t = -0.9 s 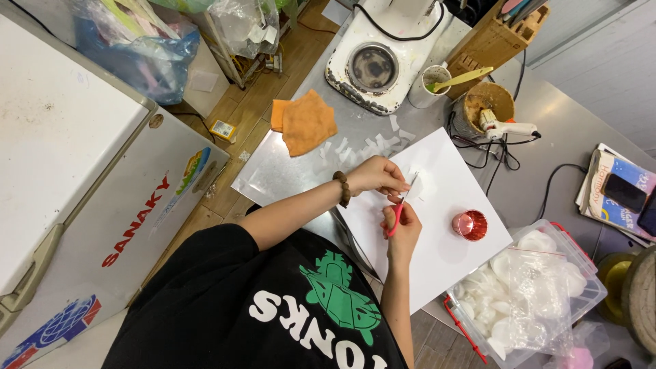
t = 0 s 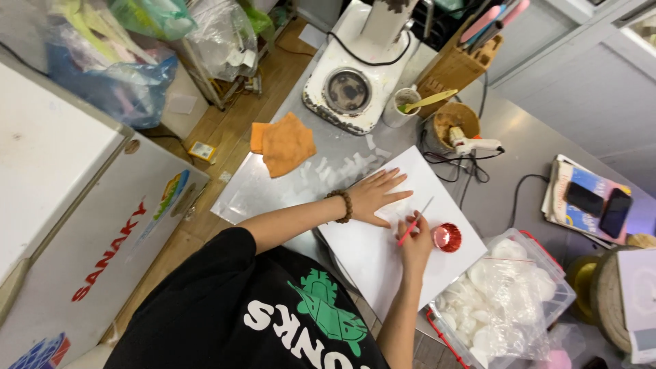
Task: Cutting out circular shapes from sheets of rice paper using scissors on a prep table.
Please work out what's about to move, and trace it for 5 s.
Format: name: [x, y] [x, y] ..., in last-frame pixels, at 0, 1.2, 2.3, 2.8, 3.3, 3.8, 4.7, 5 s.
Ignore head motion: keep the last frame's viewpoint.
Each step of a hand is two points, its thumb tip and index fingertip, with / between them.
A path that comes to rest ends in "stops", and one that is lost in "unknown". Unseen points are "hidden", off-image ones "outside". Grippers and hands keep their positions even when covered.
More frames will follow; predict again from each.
left hand: [389, 226]/[412, 191] [404, 190]/[405, 169] [369, 204]/[387, 175] [360, 167]/[366, 156] [330, 190]/[329, 170] [352, 192]/[358, 177] [324, 211]/[326, 209] [322, 210]/[327, 203]
right hand: [401, 222]/[414, 211] [400, 220]/[406, 210] [403, 208]/[407, 200] [408, 208]/[412, 201] [409, 208]/[414, 202] [399, 214]/[404, 207] [397, 209]/[402, 205] [398, 208]/[403, 203]

